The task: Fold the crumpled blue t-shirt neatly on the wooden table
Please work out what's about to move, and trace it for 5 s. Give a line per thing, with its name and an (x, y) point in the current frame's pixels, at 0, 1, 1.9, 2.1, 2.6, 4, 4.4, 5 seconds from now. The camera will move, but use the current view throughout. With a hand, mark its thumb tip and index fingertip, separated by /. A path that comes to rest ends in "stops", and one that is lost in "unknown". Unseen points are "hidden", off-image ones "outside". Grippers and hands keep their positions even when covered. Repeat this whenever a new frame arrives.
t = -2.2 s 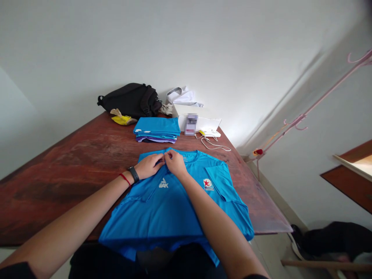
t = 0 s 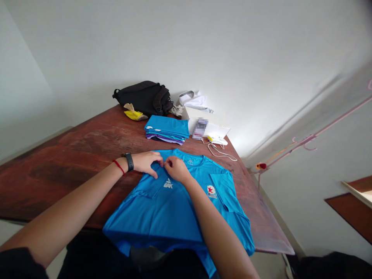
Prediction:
left hand: (157, 176)/(162, 167) (132, 198)/(157, 163) (176, 172)/(178, 156) (172, 169)/(175, 156) (172, 168)/(174, 156) unknown

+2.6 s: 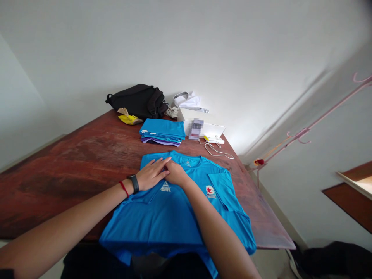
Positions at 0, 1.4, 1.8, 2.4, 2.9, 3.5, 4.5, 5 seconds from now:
blue t-shirt with white print: (179, 205) (178, 205) (179, 205) (177, 213) (181, 202) (183, 204) (176, 217) (175, 215)
right hand: (163, 172)/(160, 167) (163, 169)/(162, 168) (163, 170)/(161, 169) (221, 210)/(214, 206) outside (222, 276)/(214, 274) (210, 219)/(205, 202) (205, 232)/(201, 208)

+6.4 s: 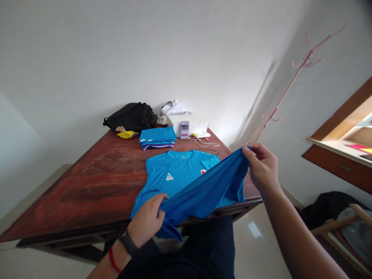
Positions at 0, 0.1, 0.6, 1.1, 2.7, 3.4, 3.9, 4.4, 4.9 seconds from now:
blue t-shirt with white print: (189, 188) (190, 188) (188, 188) (187, 188) (189, 190) (184, 182) (184, 180) stops
left hand: (159, 210)/(169, 197) (154, 201)/(163, 194) (161, 186)/(162, 178) (148, 197)/(152, 189) unknown
right hand: (243, 148)/(244, 149) (241, 148)/(243, 149) (229, 155)/(229, 158) (230, 156)/(231, 158) (267, 164)/(268, 164) (214, 150)/(216, 152) (214, 148)/(215, 150) (197, 152)/(198, 148) (185, 159)/(187, 153)

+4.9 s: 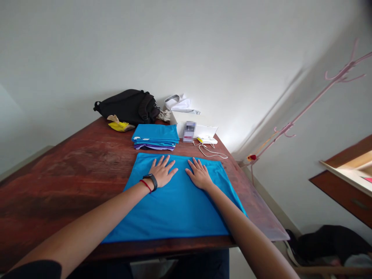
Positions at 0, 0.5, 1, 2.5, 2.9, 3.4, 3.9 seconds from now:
blue t-shirt with white print: (177, 195) (177, 196) (176, 196) (179, 198) (181, 198) (183, 203) (186, 206)

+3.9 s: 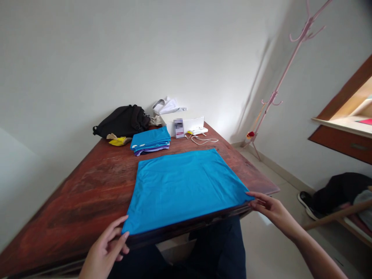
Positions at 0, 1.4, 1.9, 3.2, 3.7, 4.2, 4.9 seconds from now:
blue t-shirt with white print: (185, 188) (179, 229) (174, 191) (172, 189) stops
right hand: (251, 202)/(245, 194) (270, 153)/(264, 149) (204, 147)/(204, 149) (203, 150)/(201, 148) (203, 150)/(203, 145) stops

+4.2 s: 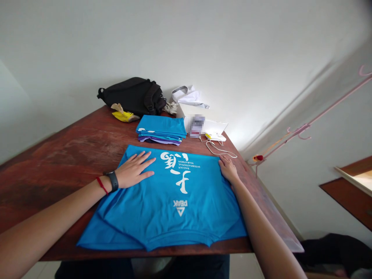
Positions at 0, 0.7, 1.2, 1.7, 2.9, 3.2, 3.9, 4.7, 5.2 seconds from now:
blue t-shirt with white print: (171, 198) (171, 198) (171, 198) (171, 198) (171, 198) (171, 198) (172, 193) (163, 196) (162, 195)

